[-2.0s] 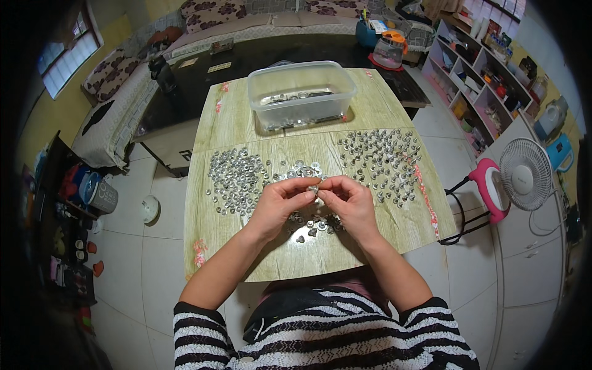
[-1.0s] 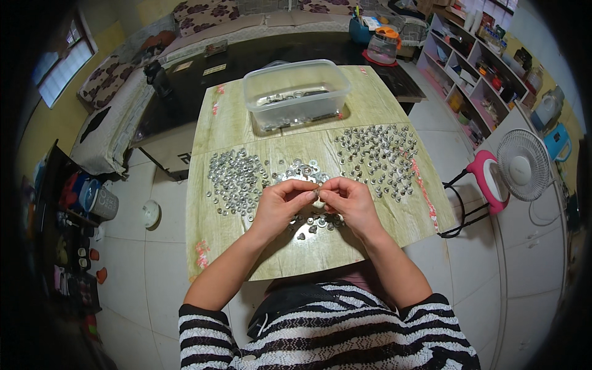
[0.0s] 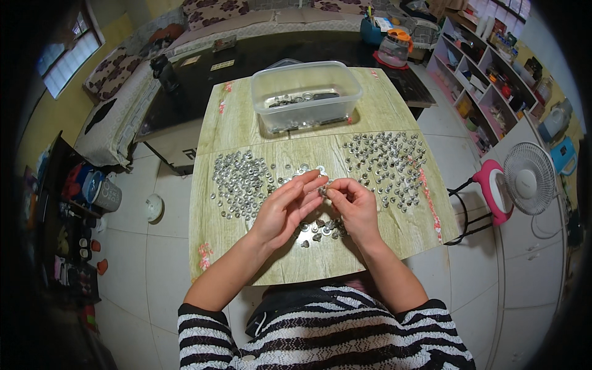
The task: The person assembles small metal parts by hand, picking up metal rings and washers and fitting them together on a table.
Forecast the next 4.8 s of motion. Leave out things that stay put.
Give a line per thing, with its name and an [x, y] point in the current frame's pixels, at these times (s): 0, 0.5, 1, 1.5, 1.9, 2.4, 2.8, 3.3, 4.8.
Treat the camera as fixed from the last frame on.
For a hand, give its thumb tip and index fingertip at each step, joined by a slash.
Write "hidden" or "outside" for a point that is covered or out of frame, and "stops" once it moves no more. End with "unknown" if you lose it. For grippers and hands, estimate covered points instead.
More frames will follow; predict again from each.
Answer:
small metal bolt: [325, 191] [329, 185] [322, 177] [320, 176] stops
small silver nut: [321, 191] [325, 184] [319, 176] [317, 177] [312, 177] [314, 178] [315, 177] hidden [308, 176]
left hand: [298, 181]/[315, 174] [303, 180]/[317, 175] [313, 173]/[320, 170] [311, 168]/[317, 175] [311, 168]/[313, 181] [308, 168]/[313, 175] [309, 170]/[317, 174] [312, 170]/[308, 187] [310, 165]/[304, 190]
right hand: [329, 191]/[328, 190] [334, 186]/[332, 185] [327, 178]/[327, 178] [323, 178]/[322, 179] [321, 180]/[319, 180] [320, 179]/[319, 179] [321, 176]/[321, 178] [319, 181]/[318, 181] [318, 180]/[316, 184]

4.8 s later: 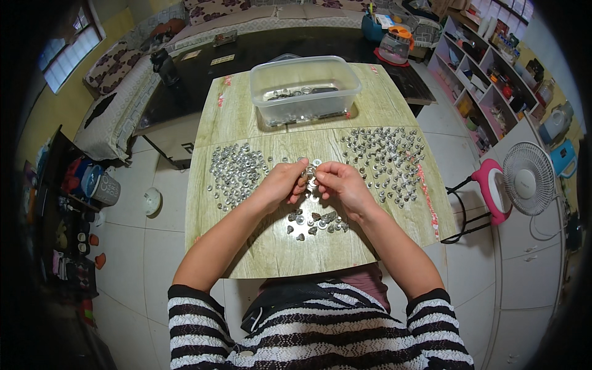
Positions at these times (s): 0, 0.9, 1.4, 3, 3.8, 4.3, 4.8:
small metal bolt: [314, 172] [334, 181] [401, 213] [419, 202] [416, 198] [419, 165] [421, 162]
small silver nut: [306, 169] [278, 153] hidden hidden hidden hidden hidden
left hand: [308, 158]/[302, 183] [276, 156]/[273, 150] [274, 165]/[272, 158] [282, 189]/[282, 181] [285, 191]/[285, 182] stops
right hand: [316, 173]/[314, 177] [339, 181]/[341, 182] [406, 212]/[409, 211] [422, 206]/[427, 204] [419, 201]/[421, 198] [424, 168]/[424, 163] [425, 167]/[426, 157]

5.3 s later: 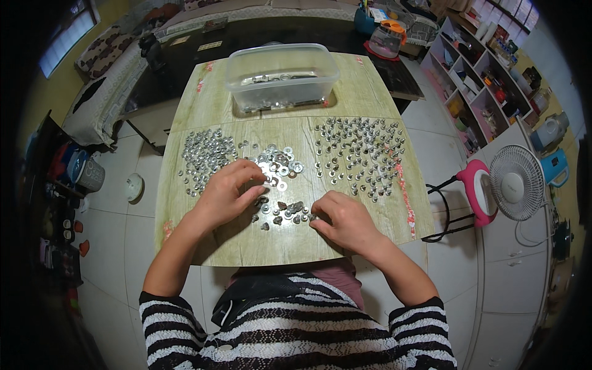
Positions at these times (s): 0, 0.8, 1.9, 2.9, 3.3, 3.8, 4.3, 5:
small metal bolt: [312, 218] [308, 189] [306, 192] [308, 179] [309, 178] [317, 173] [311, 179] [305, 184]
small silver nut: hidden [304, 190] [303, 191] [305, 178] [306, 176] [314, 173] [307, 176] [303, 182]
flat metal washer: hidden [306, 189] [305, 192] [307, 180] [308, 177] [316, 174] [309, 178] hidden
left hand: [260, 191]/[261, 180] [299, 192]/[305, 186] [298, 193]/[301, 186] [291, 161]/[308, 159] [285, 156]/[306, 157] [285, 163]/[301, 162] [295, 168]/[307, 162] [301, 176]/[304, 178]
right hand: [315, 221]/[320, 211] [313, 194]/[314, 187] [310, 193]/[309, 191] [313, 181]/[313, 180] [313, 180]/[313, 176] [319, 177]/[321, 175] [316, 179]/[316, 176] [309, 185]/[309, 182]

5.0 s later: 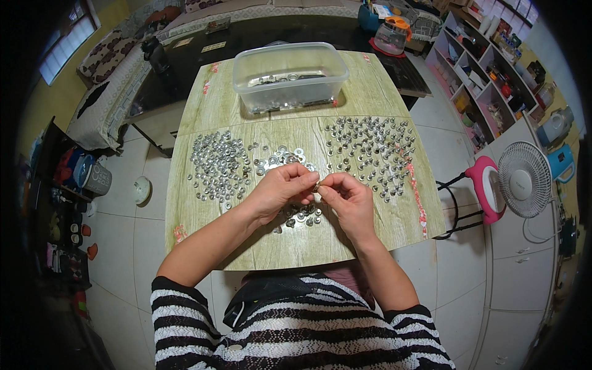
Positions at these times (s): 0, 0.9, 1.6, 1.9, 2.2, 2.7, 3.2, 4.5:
small metal bolt: [318, 185] [317, 186] [320, 185] [316, 186] [317, 186] [315, 188] [329, 187] [304, 163]
small silver nut: [315, 183] [314, 184] [318, 184] [313, 184] [312, 183] [306, 171] [256, 141] hidden
flat metal washer: hidden hidden hidden hidden [315, 186] [314, 187] [329, 186] [301, 165]
left hand: [314, 178]/[316, 179] [314, 174]/[312, 187] [314, 176]/[317, 182] [314, 174]/[308, 189] [311, 171]/[312, 183] [305, 165]/[305, 183] [254, 143]/[253, 138] [287, 173]/[291, 155]
right hand: [322, 186]/[322, 183] [321, 188]/[321, 185] [322, 188]/[322, 185] [319, 189]/[319, 187] [320, 188]/[320, 187] [320, 189]/[321, 188] [333, 189]/[333, 184] [308, 162]/[311, 160]

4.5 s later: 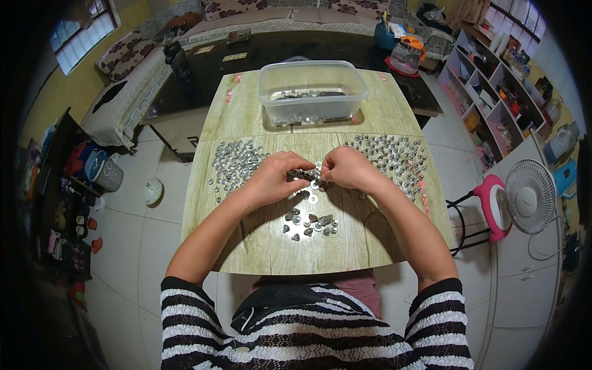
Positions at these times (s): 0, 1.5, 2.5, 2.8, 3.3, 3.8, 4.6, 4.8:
small metal bolt: [322, 176] [371, 200] [420, 172] [420, 173] [425, 169] hidden hidden hidden
small metal bolt with nut and washer: [334, 230] [334, 230] [334, 230] [334, 230] [334, 230] [336, 222] [317, 205] [314, 202]
left hand: [306, 184]/[311, 168] [351, 206]/[346, 203] [296, 211]/[296, 207] [296, 211]/[296, 209] [299, 206]/[299, 202] [300, 204]/[300, 198] [313, 201]/[320, 199] [309, 201]/[316, 199]
right hand: [326, 175]/[329, 174] [375, 204]/[373, 198] [421, 176]/[423, 170] [421, 177]/[423, 171] [432, 176]/[432, 171] [341, 219]/[341, 213] [323, 207]/[324, 197] [323, 205]/[324, 196]

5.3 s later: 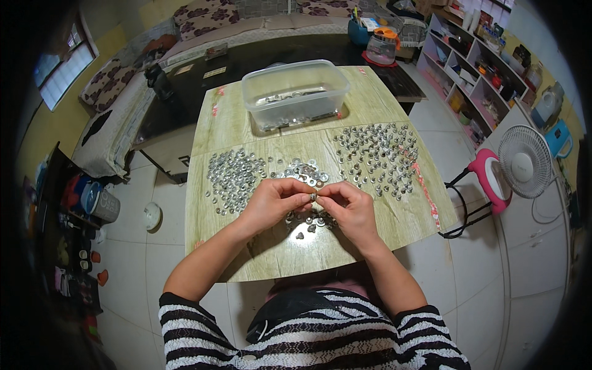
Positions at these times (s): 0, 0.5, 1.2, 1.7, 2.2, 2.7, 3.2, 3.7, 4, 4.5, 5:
small metal bolt with nut and washer: [314, 197] [318, 197] [320, 198] [321, 193] [320, 188] [323, 184] [326, 180] [326, 182] [326, 181] [328, 181] [323, 183]
left hand: [308, 197]/[314, 193] [309, 198]/[315, 193] [311, 202]/[317, 193] [316, 195]/[313, 193] [310, 185]/[311, 190] [316, 185]/[317, 170] [311, 179]/[315, 172] [311, 174]/[319, 169] [310, 172]/[319, 167] [309, 178]/[319, 177] [315, 179]/[321, 181]
right hand: [321, 199]/[322, 194] [323, 198]/[321, 196] [324, 198]/[321, 197] [324, 195]/[323, 195] [324, 191]/[322, 190] [328, 187]/[327, 186] [331, 184]/[329, 184] [331, 184]/[330, 184] [332, 184]/[330, 184] [333, 184]/[331, 184] [328, 187]/[326, 186]

